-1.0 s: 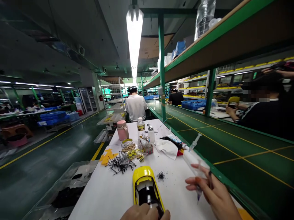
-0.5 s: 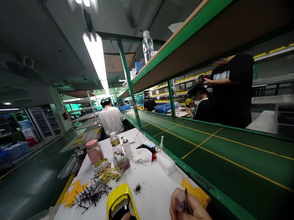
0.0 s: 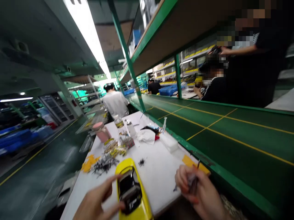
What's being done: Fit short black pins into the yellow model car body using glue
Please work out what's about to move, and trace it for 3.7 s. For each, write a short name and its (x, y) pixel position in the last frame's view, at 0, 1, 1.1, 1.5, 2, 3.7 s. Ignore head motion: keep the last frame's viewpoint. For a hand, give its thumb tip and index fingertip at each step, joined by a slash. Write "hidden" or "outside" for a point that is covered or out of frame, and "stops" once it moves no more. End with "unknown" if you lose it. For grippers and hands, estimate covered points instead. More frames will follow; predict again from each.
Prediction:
glue syringe with purple needle hub: (187, 181) (92, 210) (93, 209) (94, 208) (108, 200) hidden
metal tweezers: (195, 175) (138, 189) (138, 189) (138, 189) (146, 180) hidden
left hand: (119, 196)/(120, 173) (109, 159)/(110, 156) stops
right hand: (190, 162)/(188, 185) (131, 185)/(135, 202) (131, 186)/(135, 202) (129, 187)/(135, 204) (138, 179)/(146, 193) unknown

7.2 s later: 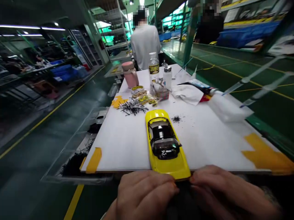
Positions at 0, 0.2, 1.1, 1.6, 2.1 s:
metal tweezers: hidden (235, 175) (202, 167) (208, 161) (201, 178)
thin black pin: hidden (179, 162) (173, 150) (177, 148) (173, 153)
left hand: (165, 189)/(170, 188) (147, 156)/(146, 152) (148, 148)/(138, 130) (157, 153)/(148, 126) (157, 154)/(148, 127)
right hand: (197, 180)/(194, 184) (194, 161)/(192, 164) (182, 154)/(177, 156) (188, 151)/(182, 151) (184, 160)/(178, 156)

